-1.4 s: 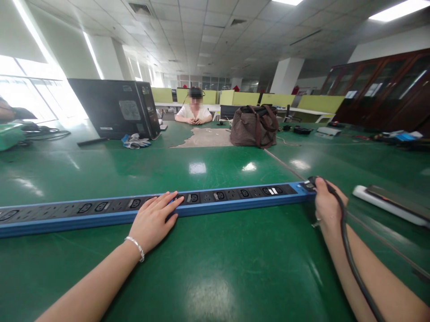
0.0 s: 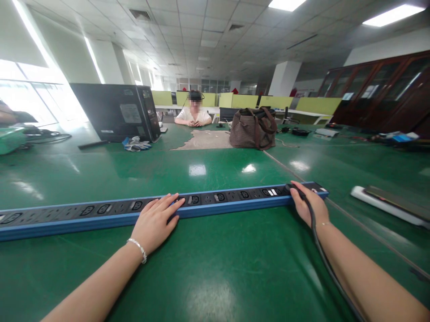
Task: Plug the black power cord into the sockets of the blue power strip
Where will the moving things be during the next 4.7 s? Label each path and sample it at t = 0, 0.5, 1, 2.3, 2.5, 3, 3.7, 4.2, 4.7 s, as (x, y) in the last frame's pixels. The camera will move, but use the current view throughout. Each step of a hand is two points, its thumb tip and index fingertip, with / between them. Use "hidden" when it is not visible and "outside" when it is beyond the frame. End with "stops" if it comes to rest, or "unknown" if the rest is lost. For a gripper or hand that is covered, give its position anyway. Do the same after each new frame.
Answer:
black power cord with plug: (317, 243) (321, 250) (322, 252) (336, 243) (304, 250) (286, 250) (282, 251) (282, 249) (271, 251)
right hand: (292, 190)/(290, 183) (291, 189)/(288, 183) (290, 189)/(287, 184) (304, 180)/(297, 176) (271, 184)/(272, 175) (258, 190)/(256, 186) (257, 194)/(254, 187) (255, 194)/(255, 187) (240, 194)/(239, 188)

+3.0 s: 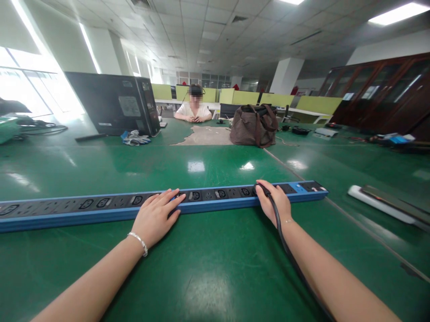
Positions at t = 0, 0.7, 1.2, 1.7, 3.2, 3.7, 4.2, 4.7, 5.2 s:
black power cord with plug: (284, 245) (280, 246) (280, 244) (270, 245) (218, 245) (219, 249) (218, 250) (219, 254) (218, 257)
left hand: (178, 210)/(185, 196) (178, 209)/(185, 195) (178, 211)/(185, 195) (178, 211)/(186, 195) (176, 211)/(186, 195) (177, 210)/(186, 195) (192, 213)/(195, 190) (209, 198)/(215, 188) (213, 200)/(216, 190)
right hand: (258, 187)/(256, 182) (257, 191)/(255, 184) (256, 190)/(255, 184) (241, 190)/(240, 184) (206, 196)/(207, 187) (205, 195)/(206, 189) (206, 201)/(209, 184) (215, 207)/(217, 188) (216, 206)/(217, 188)

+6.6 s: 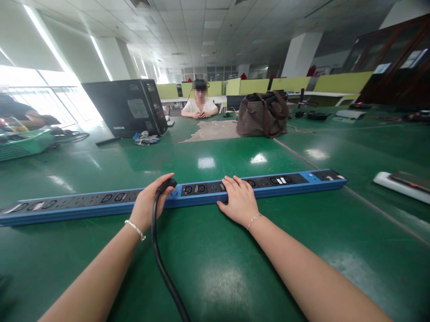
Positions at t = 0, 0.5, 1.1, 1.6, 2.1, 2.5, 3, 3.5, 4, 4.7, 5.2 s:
black power cord with plug: (155, 243) (164, 248) (167, 253) (168, 252) (168, 251) (166, 250) (95, 245) (103, 248) (107, 250) stops
left hand: (172, 186)/(172, 174) (173, 191)/(174, 180) (177, 197)/(178, 184) (179, 198)/(179, 185) (176, 195)/(180, 184) (173, 191)/(176, 181) (125, 184)/(126, 176) (131, 193)/(133, 184) (129, 196)/(129, 187) (131, 198)/(131, 187) (133, 199)/(135, 187)

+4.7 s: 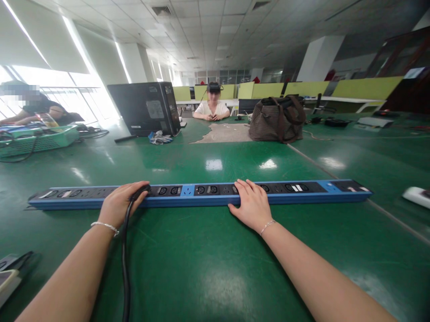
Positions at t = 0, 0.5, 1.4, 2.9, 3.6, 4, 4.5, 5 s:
black power cord with plug: (124, 243) (123, 242) (125, 248) (117, 248) (167, 253) (170, 253) stops
left hand: (147, 193)/(148, 183) (149, 194)/(151, 184) (151, 193)/(153, 182) (138, 186)/(137, 175) (187, 192)/(191, 182) (191, 197)/(191, 183) (193, 202)/(190, 181) (182, 202)/(185, 184)
right hand: (232, 202)/(234, 184) (232, 203)/(234, 184) (232, 202)/(235, 184) (232, 203)/(235, 184) (232, 203)/(235, 184) (232, 203)/(235, 184) (211, 205)/(209, 185) (181, 199)/(182, 186)

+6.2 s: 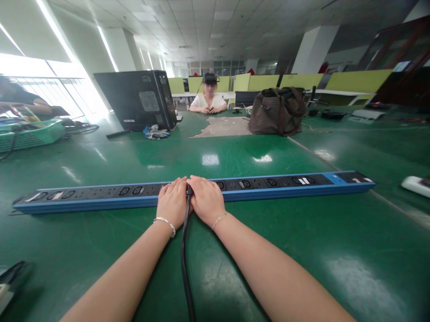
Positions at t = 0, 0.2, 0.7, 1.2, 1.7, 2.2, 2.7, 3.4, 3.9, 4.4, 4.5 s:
black power cord with plug: (183, 250) (182, 250) (203, 240) (247, 243) (241, 245) (238, 248) (239, 248) (241, 253) (240, 254) (240, 248) (241, 248)
left hand: (188, 198)/(188, 182) (189, 198)/(188, 182) (197, 196)/(189, 183) stops
right hand: (191, 192)/(186, 182) (191, 190)/(185, 181) (203, 175)/(198, 162) (239, 182)/(238, 172) (233, 184)/(231, 174) (231, 186)/(227, 176) (232, 188)/(229, 178) (231, 187)/(227, 179) stops

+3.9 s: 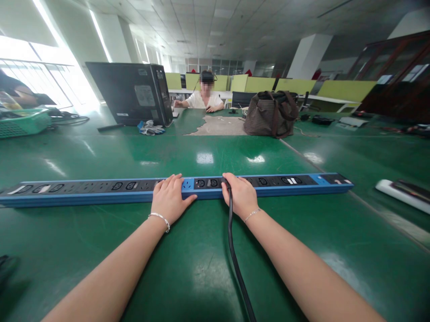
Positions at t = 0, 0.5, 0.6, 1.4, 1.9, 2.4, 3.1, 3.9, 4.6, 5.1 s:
black power cord with plug: (231, 248) (231, 243) (232, 243) (232, 241) (251, 234) (308, 236) (300, 243) (298, 242) (299, 244) (337, 239)
right hand: (225, 184)/(221, 177) (224, 183)/(221, 175) (224, 183)/(220, 176) (224, 181)/(225, 179) (246, 169)/(244, 163) (285, 168)/(280, 165) (274, 179)/(271, 174) (274, 180)/(271, 174) (274, 180)/(272, 172) (312, 168)/(299, 165)

